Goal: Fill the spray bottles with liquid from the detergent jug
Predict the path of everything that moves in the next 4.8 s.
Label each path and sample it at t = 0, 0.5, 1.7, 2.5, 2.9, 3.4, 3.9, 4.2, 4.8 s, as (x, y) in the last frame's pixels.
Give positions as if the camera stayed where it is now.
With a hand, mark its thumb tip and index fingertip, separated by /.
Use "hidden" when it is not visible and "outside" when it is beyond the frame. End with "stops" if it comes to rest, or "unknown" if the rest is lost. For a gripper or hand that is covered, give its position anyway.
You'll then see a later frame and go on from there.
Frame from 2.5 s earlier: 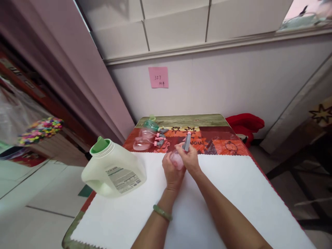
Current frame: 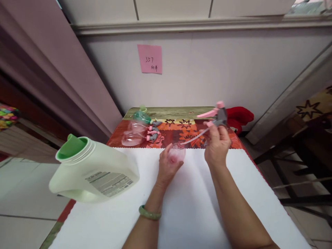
white detergent jug with green spout: (98, 173) (98, 173) (98, 173) (98, 173) (101, 177) (99, 197) (107, 195) (111, 190) (106, 193)
grey and pink spray head with tube: (219, 116) (230, 114) (211, 155) stops
left hand: (182, 161)/(172, 145) (181, 158)/(168, 144) (168, 184)/(158, 168) unknown
right hand: (206, 126)/(205, 125) (231, 121)/(219, 124) (217, 163)/(222, 164) (145, 220)/(153, 186) (145, 222)/(154, 186) (146, 220)/(155, 187) (135, 199)/(146, 157) (139, 184)/(143, 160) (137, 186)/(145, 160)

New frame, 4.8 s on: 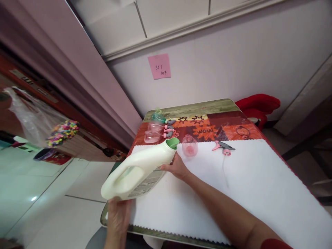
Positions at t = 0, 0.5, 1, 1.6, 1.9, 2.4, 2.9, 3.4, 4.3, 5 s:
white detergent jug with green spout: (138, 173) (134, 171) (135, 166) (136, 163) (138, 163) (137, 162) stops
left hand: (113, 193)/(120, 177) (135, 188)/(129, 177) (134, 182)/(125, 171) (137, 178)/(125, 168) stops
right hand: (158, 169)/(163, 151) (158, 166)/(163, 149) (168, 150)/(165, 140) (171, 148)/(173, 138) (172, 146)/(173, 139) (172, 146)/(173, 140) stops

